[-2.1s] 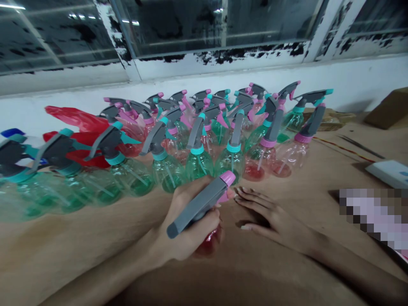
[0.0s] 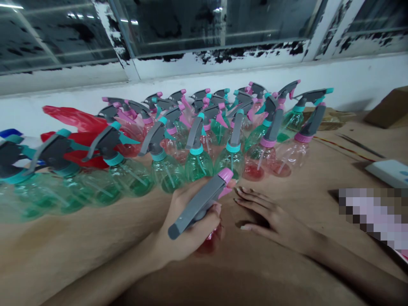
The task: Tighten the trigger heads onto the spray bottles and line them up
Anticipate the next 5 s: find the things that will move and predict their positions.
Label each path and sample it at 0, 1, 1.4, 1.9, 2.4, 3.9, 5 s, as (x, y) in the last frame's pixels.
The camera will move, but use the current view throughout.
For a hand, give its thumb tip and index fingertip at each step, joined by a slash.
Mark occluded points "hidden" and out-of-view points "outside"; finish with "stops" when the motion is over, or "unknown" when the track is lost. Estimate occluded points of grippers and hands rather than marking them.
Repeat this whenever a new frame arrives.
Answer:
pink spray bottle with grey trigger head: (204, 218) (203, 222) (203, 222) (204, 220) (203, 221) outside (366, 142)
left hand: (215, 205)/(224, 208) (214, 211)/(223, 207) (217, 209)/(226, 205) (214, 208)/(226, 207) (215, 207)/(225, 209) (344, 195)/(322, 159) (278, 194)/(282, 189)

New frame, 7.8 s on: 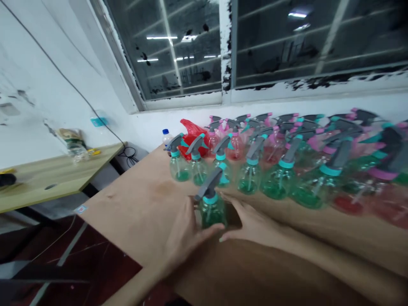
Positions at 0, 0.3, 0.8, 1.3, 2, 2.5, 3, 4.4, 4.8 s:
green spray bottle with grey trigger head: (212, 205) (287, 218) (315, 227) (306, 220) (291, 202) (281, 194) stops
left hand: (217, 226)/(203, 202) (309, 256)/(276, 210) (371, 230)/(355, 192) (353, 223)/(359, 198) (308, 192)/(315, 182) (296, 183)/(304, 173) (292, 186)/(304, 180) (291, 186)/(294, 184) (292, 185)/(299, 182)
right hand: (223, 238)/(222, 192) (285, 252)/(282, 204) (302, 268)/(297, 215) (292, 264)/(288, 203) (307, 245)/(300, 207) (308, 239)/(298, 213) stops

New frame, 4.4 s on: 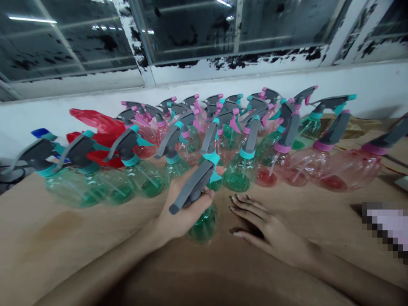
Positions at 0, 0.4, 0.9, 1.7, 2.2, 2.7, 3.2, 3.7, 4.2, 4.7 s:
green spray bottle with grey trigger head: (200, 207) (200, 206) (200, 205) (210, 215) (223, 227) stops
left hand: (209, 192)/(212, 189) (211, 190)/(217, 185) (212, 190)/(213, 191) (221, 200)/(227, 196) (236, 211)/(242, 209) (237, 217)/(255, 203) (235, 214)/(249, 205) (234, 216)/(246, 208) stops

